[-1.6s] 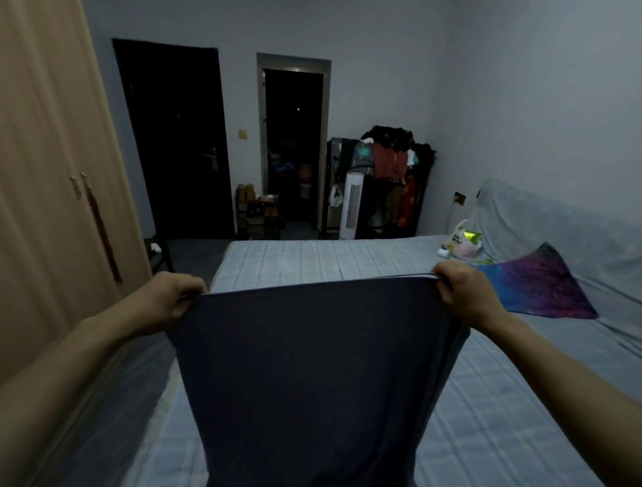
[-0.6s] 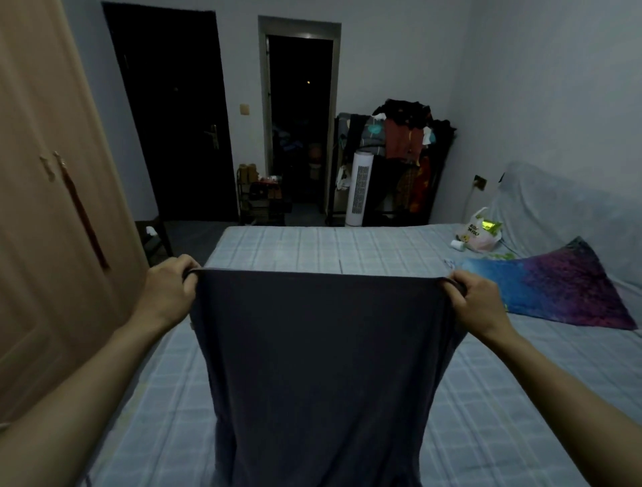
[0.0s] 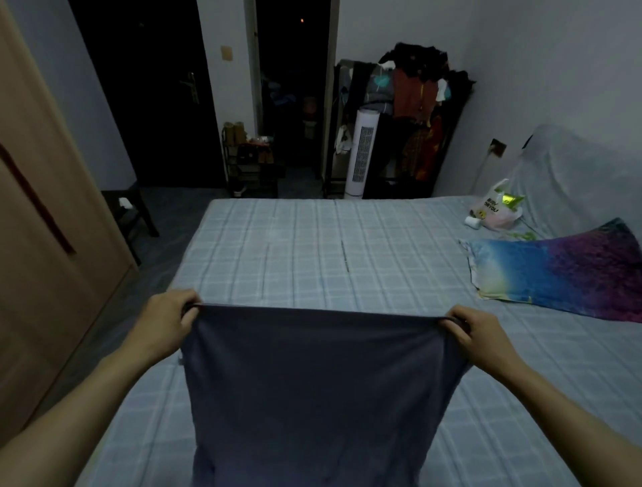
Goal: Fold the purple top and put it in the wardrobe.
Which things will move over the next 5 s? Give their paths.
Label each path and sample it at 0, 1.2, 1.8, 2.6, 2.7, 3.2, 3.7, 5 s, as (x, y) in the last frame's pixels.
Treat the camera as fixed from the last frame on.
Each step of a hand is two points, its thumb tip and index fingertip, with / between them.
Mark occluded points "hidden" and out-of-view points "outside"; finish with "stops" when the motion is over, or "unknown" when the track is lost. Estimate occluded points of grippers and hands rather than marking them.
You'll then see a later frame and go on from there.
purple polo shirt: (316, 402) (351, 224) (341, 384) (328, 377) (331, 390) (339, 419) (338, 387) (338, 392)
left hand: (192, 311)/(197, 314) (215, 186)/(221, 181) (210, 349)/(212, 359) (224, 326)/(226, 336) (234, 348)/(231, 361) (257, 337)/(253, 349) (330, 317)/(329, 333) (336, 357)/(329, 302)
right hand: (443, 321)/(451, 330) (464, 185)/(460, 184) (479, 336)/(476, 339) (437, 301)/(438, 315) (431, 315)/(435, 329) (412, 331)/(422, 340) (341, 314)/(348, 332) (377, 316)/(353, 315)

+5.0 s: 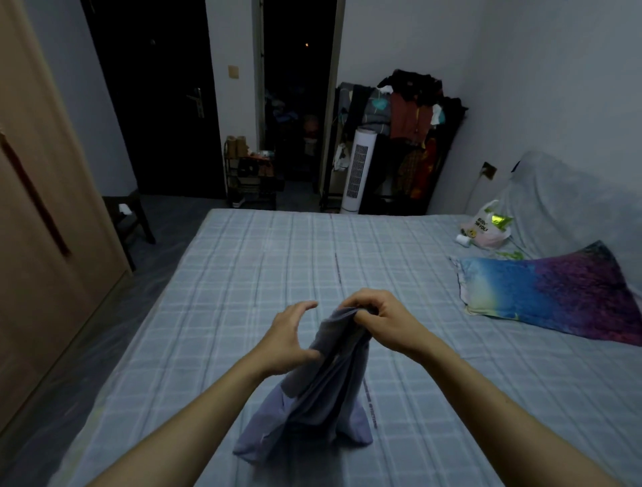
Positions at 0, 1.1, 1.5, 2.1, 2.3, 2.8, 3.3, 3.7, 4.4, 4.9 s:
purple polo shirt: (321, 387) (342, 388) (323, 379) (309, 267) (299, 274) (315, 333) (331, 267) (325, 199) (308, 408) (301, 450)
left hand: (322, 356)/(318, 305) (330, 368)/(324, 361) (278, 323)/(283, 320) (261, 137)/(270, 129) (260, 153)/(268, 144) (274, 239)/(275, 239) (290, 144)/(293, 145) (291, 147)/(292, 145) outside outside
right hand: (361, 316)/(338, 314) (386, 299)/(370, 296) (394, 307)/(383, 301) (428, 146)/(423, 145) (442, 156)/(438, 156) (448, 229)/(441, 228) (422, 143)/(418, 145) (444, 135)/(438, 130) outside outside

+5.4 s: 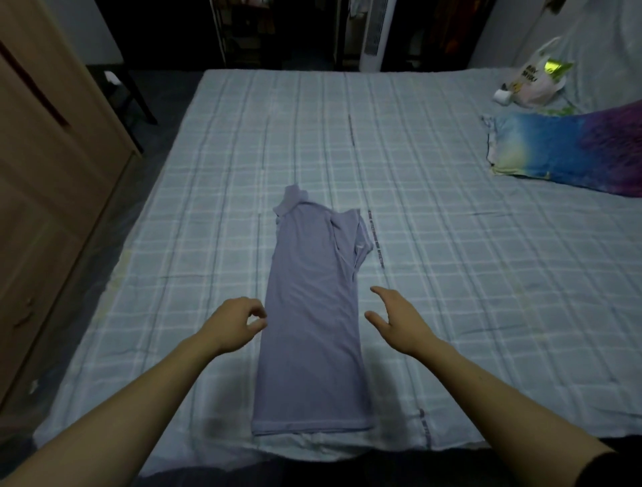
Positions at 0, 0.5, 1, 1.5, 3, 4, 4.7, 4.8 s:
purple polo shirt: (313, 311) (313, 311) (313, 311) (313, 311) (310, 297) (312, 292) (316, 283) (315, 285)
left hand: (265, 319)/(265, 318) (274, 254)/(264, 245) (298, 219)/(289, 208) (302, 225)/(295, 208) (330, 237)/(327, 224) (330, 237)/(326, 224) (346, 233)/(342, 222) (350, 235)/(346, 222)
right hand: (367, 311)/(374, 286) (361, 251)/(365, 236) (320, 225)/(327, 216) (312, 227)/(320, 210) (368, 240)/(369, 242) (375, 236)/(376, 241) (367, 239)/(372, 238) (365, 246)/(370, 238)

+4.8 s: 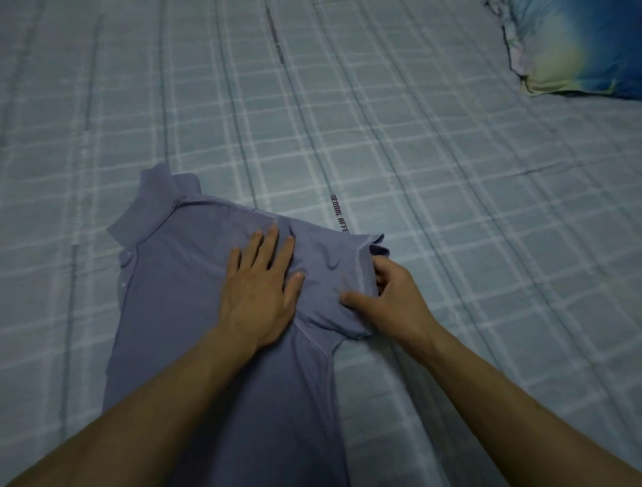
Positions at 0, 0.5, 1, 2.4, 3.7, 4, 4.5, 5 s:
purple polo shirt: (246, 374) (242, 374) (240, 375) (220, 384) (214, 353) (206, 360) (191, 439) outside
left hand: (301, 271)/(289, 234) (317, 283)/(299, 242) (285, 272)/(282, 243) (210, 272)/(193, 237) (155, 221)/(154, 209) (145, 220)/(138, 202) (106, 263)/(74, 215) outside
right hand: (340, 293)/(347, 269) (346, 286)/(360, 291) (328, 254)/(326, 254) (239, 340)/(254, 282) (261, 240)/(273, 236) (262, 235)/(268, 231) (265, 274)/(265, 267) outside

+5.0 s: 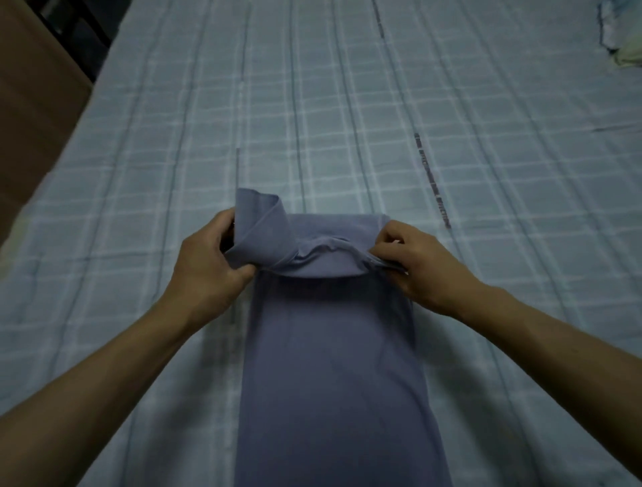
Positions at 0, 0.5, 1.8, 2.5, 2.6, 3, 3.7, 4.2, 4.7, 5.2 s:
purple polo shirt: (333, 346) (322, 417) (329, 405) (332, 386) (332, 385) (330, 343) (323, 278) (323, 277) (326, 303) (321, 321)
left hand: (262, 261)/(257, 213) (251, 474)/(265, 432) (314, 406)/(309, 356) (282, 294)/(276, 273) (279, 286)/(274, 282) (271, 238)/(269, 236) (270, 187)/(267, 186) (266, 190)/(264, 187) (248, 234)/(250, 232) (226, 329)/(232, 326)
right hand: (382, 266)/(370, 263) (391, 428)/(376, 412) (336, 416)/(345, 355) (363, 301)/(372, 266) (372, 291)/(380, 275) (378, 235)/(380, 233) (376, 192)/(378, 191) (380, 193)/(380, 190) (403, 242)/(401, 233) (418, 329)/(403, 323)

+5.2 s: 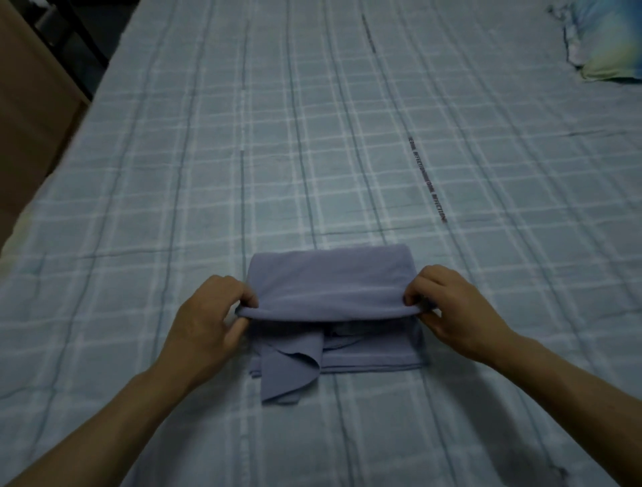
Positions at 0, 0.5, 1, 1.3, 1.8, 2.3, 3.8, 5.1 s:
purple polo shirt: (333, 306) (333, 326) (336, 325) (336, 325) (335, 327) (337, 348) (289, 325) hidden
left hand: (245, 312)/(250, 309) (244, 378)/(259, 368) (317, 302)/(307, 268) (313, 317)/(300, 276) (289, 292)/(290, 264) (276, 334)/(277, 335) (195, 297)/(194, 293) unknown
right hand: (424, 311)/(411, 304) (425, 373)/(411, 365) (339, 306)/(350, 264) (365, 313)/(374, 271) (368, 295)/(364, 261) (408, 345)/(393, 333) (337, 314)/(363, 271) unknown

